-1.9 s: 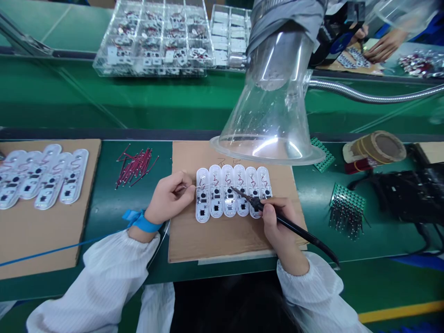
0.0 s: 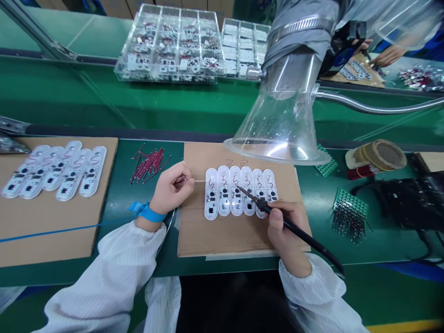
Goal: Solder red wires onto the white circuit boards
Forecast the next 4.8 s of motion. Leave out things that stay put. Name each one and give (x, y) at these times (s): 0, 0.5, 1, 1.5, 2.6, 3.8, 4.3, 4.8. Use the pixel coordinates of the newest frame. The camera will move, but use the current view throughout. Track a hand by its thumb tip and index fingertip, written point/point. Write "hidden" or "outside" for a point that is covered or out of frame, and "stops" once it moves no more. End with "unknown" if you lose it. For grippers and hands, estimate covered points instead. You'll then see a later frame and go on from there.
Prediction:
black soldering iron: (283, 220) (272, 217) (272, 216) (265, 216) (258, 219) (251, 217) (253, 217) (278, 233)
thin solder wire: (196, 180) (199, 182) (199, 182) (199, 183) (192, 183) (192, 183) (192, 182) (206, 184)
left hand: (192, 179)/(186, 186) (194, 181)/(189, 187) (194, 180)/(188, 187) (194, 181)/(189, 188) (188, 182)/(181, 185) (187, 183)/(181, 186) (188, 182)/(181, 184) (202, 186)/(201, 189)
right hand: (266, 209)/(267, 206) (255, 205)/(255, 203) (255, 206)/(256, 204) (248, 208)/(249, 203) (242, 208)/(242, 207) (233, 212)/(235, 205) (236, 213)/(237, 206) (264, 228)/(273, 218)

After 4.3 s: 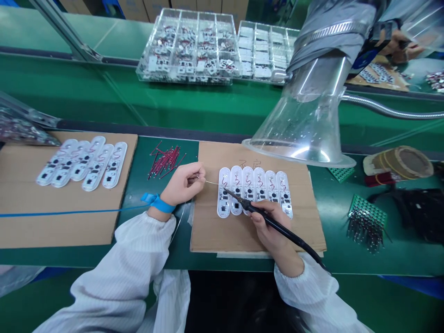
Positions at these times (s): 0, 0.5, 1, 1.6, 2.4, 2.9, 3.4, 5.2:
black soldering iron: (268, 219) (292, 237) (308, 252) (300, 253) (299, 253) (296, 252) (293, 253) (372, 243)
thin solder wire: (207, 181) (222, 183) (239, 209) (241, 211) (241, 211) (241, 211) (240, 212) hidden
brown cardboard sheet: (255, 200) (255, 200) (255, 200) (255, 200) (255, 200) (255, 200) (255, 200) (265, 210)
batch of white circuit boards: (255, 191) (255, 191) (255, 191) (255, 191) (255, 191) (255, 191) (255, 191) (271, 202)
left hand: (204, 181)/(197, 183) (218, 185)/(217, 188) (237, 207)/(238, 210) (239, 209)/(241, 210) (238, 210)/(241, 211) (238, 210)/(240, 212) (238, 210)/(239, 213) (192, 187)/(192, 192)
right hand: (250, 214)/(250, 207) (278, 231)/(287, 222) (295, 244)/(298, 241) (284, 244)/(288, 241) (282, 244)/(287, 240) (280, 244)/(284, 240) (278, 244)/(281, 240) (352, 235)/(358, 229)

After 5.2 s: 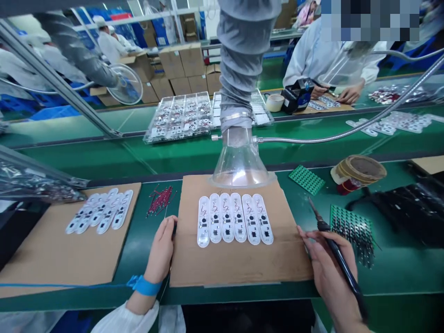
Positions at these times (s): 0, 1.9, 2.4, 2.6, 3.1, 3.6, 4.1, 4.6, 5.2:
black soldering iron: (333, 246) hidden hidden hidden (249, 217) (254, 226) (282, 232) (327, 244) (269, 234)
thin solder wire: hidden hidden hidden hidden (136, 206) (142, 208) (140, 218) hidden hidden
brown cardboard sheet: (236, 228) hidden hidden hidden (188, 228) (191, 233) (207, 228) (243, 237) (246, 232)
batch of white circuit boards: (234, 219) (148, 157) stops
batch of white circuit boards: (101, 210) (101, 210) (112, 203) (123, 201) (186, 209) (186, 209) (201, 212) (237, 217) (235, 214)
left hand: (174, 217)/(179, 223) (124, 218)/(134, 217) (70, 207)/(79, 199) (92, 206)/(99, 198) (128, 210)/(138, 202) (132, 212)/(141, 206) (135, 206)/(146, 206) (186, 211)/(192, 211) (216, 237)/(238, 225)

